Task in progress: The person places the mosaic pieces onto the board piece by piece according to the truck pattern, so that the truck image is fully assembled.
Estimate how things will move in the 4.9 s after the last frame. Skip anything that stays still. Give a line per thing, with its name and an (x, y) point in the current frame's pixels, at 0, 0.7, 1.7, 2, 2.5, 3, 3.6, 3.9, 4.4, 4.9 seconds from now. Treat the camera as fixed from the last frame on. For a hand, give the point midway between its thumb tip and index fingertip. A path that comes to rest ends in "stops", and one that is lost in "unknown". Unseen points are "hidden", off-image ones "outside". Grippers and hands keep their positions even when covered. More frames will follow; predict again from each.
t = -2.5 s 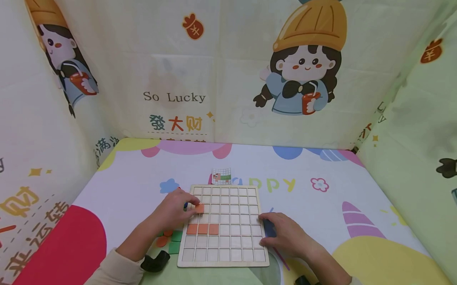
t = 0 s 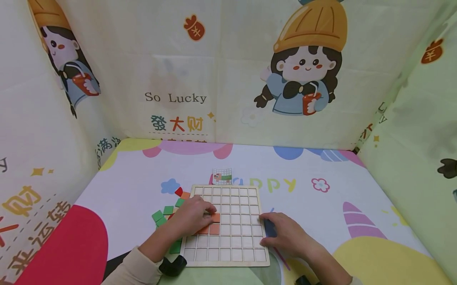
left hand: (213, 218) (214, 218) (193, 203) (188, 199) (185, 200) (185, 200) (183, 202) stops

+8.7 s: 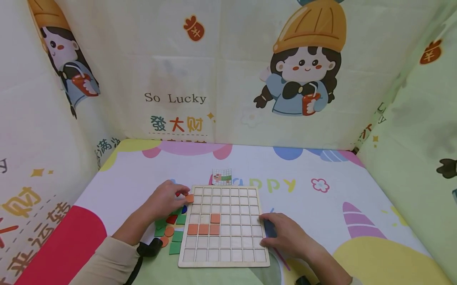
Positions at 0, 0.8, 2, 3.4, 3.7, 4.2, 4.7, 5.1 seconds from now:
orange square tile: (189, 198) (201, 201) (215, 206) stops
left hand: (188, 199) (200, 202) (214, 205) (215, 208) (215, 208) (209, 203) (192, 196) (183, 193)

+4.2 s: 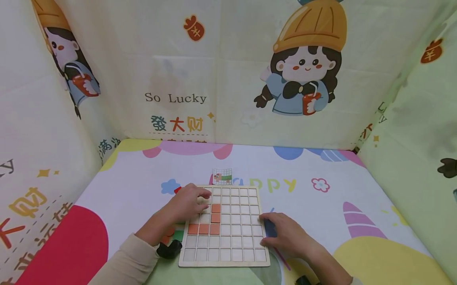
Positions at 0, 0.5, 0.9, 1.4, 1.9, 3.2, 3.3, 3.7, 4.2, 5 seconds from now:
red quarter-circle tile: (177, 190) (177, 190) (177, 190) (178, 192) (181, 194) (180, 196) (180, 196) (180, 194) (191, 197) (202, 204)
left hand: (209, 203) (193, 196) (183, 193) (180, 193) (179, 196) (180, 198) (180, 198) (181, 198) (193, 199) (205, 206)

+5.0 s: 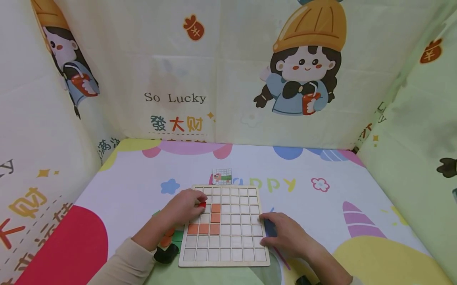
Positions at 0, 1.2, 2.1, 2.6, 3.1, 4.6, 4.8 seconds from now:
left hand: (205, 206) (209, 208) (209, 209) (206, 207) (193, 206) (173, 222) (173, 223)

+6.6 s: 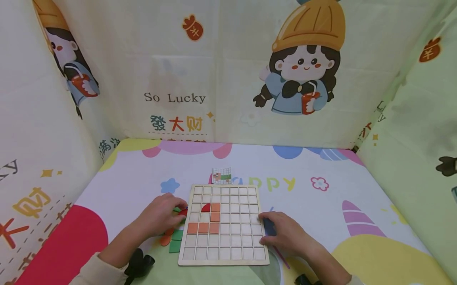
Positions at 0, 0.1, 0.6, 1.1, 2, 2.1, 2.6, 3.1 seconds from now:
red quarter-circle tile: (183, 212) (185, 212) (189, 213) (193, 215) stops
left hand: (184, 215) (185, 215) (192, 217) (196, 218) stops

